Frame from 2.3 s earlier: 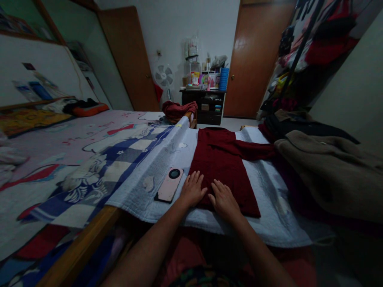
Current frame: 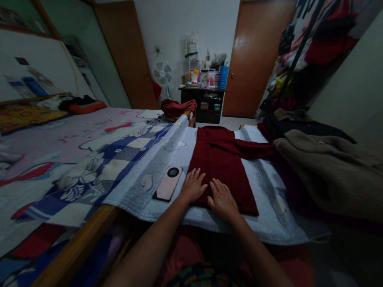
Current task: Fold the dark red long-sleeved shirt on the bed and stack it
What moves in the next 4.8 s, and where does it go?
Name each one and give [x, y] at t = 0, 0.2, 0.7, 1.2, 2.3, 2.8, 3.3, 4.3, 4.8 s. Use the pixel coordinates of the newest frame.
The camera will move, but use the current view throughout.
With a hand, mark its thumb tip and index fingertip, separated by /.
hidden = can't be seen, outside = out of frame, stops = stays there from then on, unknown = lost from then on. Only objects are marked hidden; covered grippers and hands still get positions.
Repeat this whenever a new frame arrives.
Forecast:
left hand: [205, 185]/[205, 174] [201, 182]/[204, 174] [198, 182]/[204, 180] [202, 184]/[204, 179] [207, 178]/[206, 171] [207, 173]/[206, 166] [205, 173]/[205, 166] [200, 181]/[204, 173] [202, 192]/[203, 179]

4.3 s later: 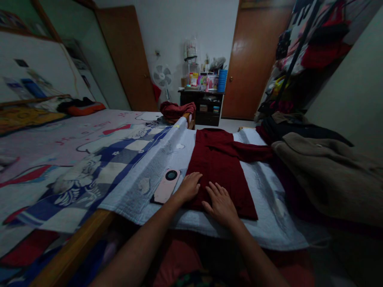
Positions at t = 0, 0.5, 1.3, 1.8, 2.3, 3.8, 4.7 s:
left hand: [198, 184]/[202, 176] [201, 195]/[201, 182] [216, 199]/[219, 189] [216, 200]/[220, 193] [222, 197]/[225, 192] [221, 197]/[222, 189] [221, 197]/[222, 187]
right hand: [203, 202]/[206, 187] [206, 199]/[208, 183] [228, 193]/[228, 183] [228, 190]/[224, 189] [228, 186]/[223, 184] [225, 187]/[225, 180] [226, 189]/[224, 183]

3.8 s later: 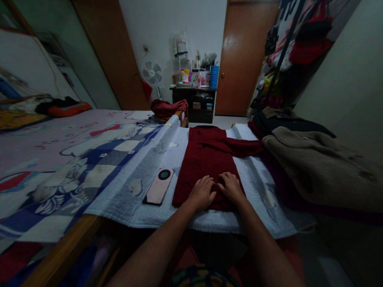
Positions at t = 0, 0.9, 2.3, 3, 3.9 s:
left hand: [214, 193]/[216, 185] [214, 193]/[216, 183] [214, 193]/[217, 186] [213, 193]/[215, 188] [204, 181]/[208, 182]
right hand: [219, 183]/[218, 177] [220, 185]/[217, 179] [224, 188]/[219, 185] [228, 189]/[225, 185] [231, 192]/[229, 183]

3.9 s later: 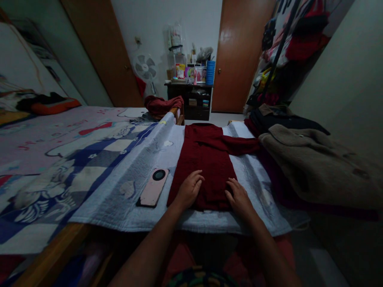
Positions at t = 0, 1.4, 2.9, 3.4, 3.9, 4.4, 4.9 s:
left hand: [200, 182]/[204, 183] [192, 162]/[191, 160] [196, 143]/[194, 139] [195, 135]/[193, 133] [196, 135]/[194, 130] [196, 135]/[197, 131] [200, 141]/[198, 136]
right hand: [227, 191]/[225, 183] [221, 193]/[218, 182] [204, 149]/[204, 144] [205, 149]/[204, 144] [205, 149]/[204, 144] [214, 143]/[211, 139] [239, 137]/[239, 138]

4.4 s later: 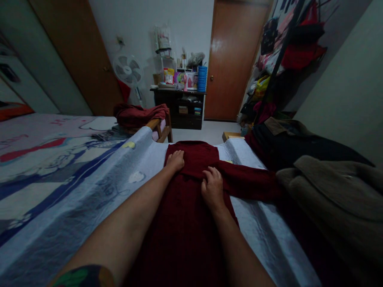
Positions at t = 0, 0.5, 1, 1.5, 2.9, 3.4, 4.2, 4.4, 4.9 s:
dark red long-sleeved shirt: [193, 195] [196, 200] [196, 203] [190, 212] [186, 236] [191, 231] [191, 215] [193, 214] [188, 206]
left hand: [183, 159]/[184, 152] [187, 169]/[185, 161] [188, 169]/[186, 161] unknown
right hand: [207, 179]/[203, 172] [244, 167]/[243, 167] [239, 171]/[238, 171] [187, 209]/[187, 208] [203, 268]/[200, 242] [214, 218]/[209, 210] [207, 182]/[201, 179] [207, 180]/[202, 176] [194, 186]/[192, 179]

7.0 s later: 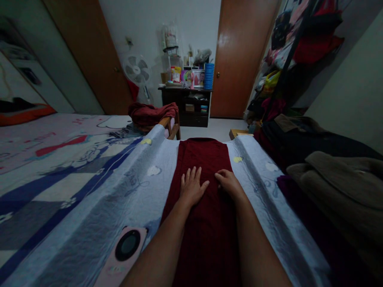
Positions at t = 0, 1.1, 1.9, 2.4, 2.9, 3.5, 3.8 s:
left hand: [207, 182]/[200, 168] [196, 178]/[197, 169] [195, 181]/[192, 170] [193, 177]/[191, 169] [198, 160]/[195, 154] [198, 154]/[192, 148] [194, 153]/[189, 147]
right hand: [214, 175]/[214, 176] [205, 179]/[203, 170] [206, 179]/[204, 168] [200, 183]/[202, 172] stops

